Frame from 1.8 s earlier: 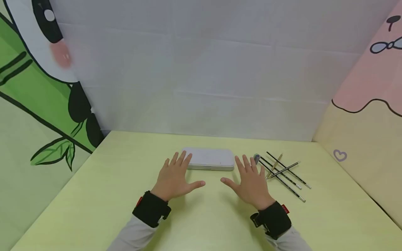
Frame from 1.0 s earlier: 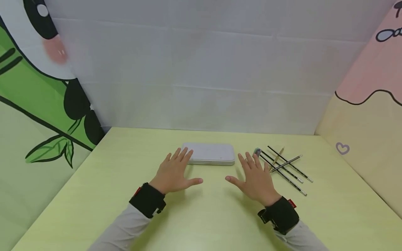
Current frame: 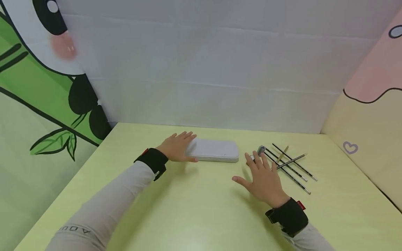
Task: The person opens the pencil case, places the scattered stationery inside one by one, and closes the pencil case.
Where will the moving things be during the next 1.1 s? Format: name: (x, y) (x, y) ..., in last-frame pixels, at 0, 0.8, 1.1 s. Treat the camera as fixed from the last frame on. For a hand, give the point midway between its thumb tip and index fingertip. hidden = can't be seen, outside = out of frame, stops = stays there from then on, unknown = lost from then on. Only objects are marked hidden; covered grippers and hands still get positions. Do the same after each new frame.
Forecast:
left hand: (191, 148) (198, 139) (198, 141)

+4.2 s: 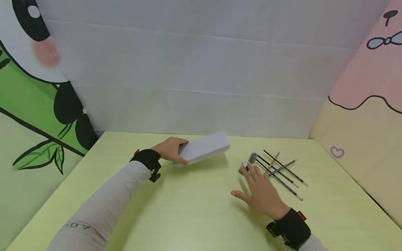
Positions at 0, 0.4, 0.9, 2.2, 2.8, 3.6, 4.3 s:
white plastic pencil case: (203, 149) (203, 142) (211, 136) (219, 132) (222, 130) (222, 130) (222, 135)
left hand: (183, 152) (185, 150) (195, 148) (206, 147) (208, 146) unknown
right hand: (231, 178) (230, 175) (228, 170) (232, 126) (246, 97) (228, 105) (227, 115)

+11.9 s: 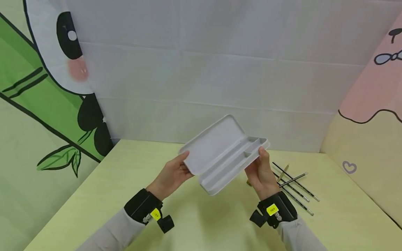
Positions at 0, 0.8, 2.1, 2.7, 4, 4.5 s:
white plastic pencil case: (225, 156) (224, 154) (217, 153) (217, 155) (218, 165) hidden
left hand: (188, 151) (188, 156) (180, 151) stops
right hand: (248, 142) (250, 142) (250, 139) (255, 132) (235, 144) unknown

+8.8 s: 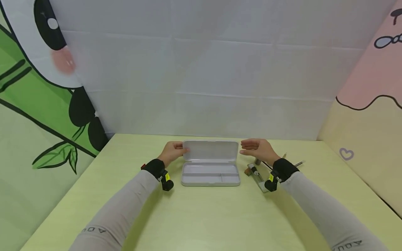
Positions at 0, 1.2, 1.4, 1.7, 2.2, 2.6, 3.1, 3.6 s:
thin black pen refill: (297, 165) (297, 165) (297, 165) (297, 165) (297, 165) (286, 169) (284, 170) hidden
right hand: (236, 146) (274, 148) (275, 149) (277, 151) (280, 164) (281, 168) (281, 171) unknown

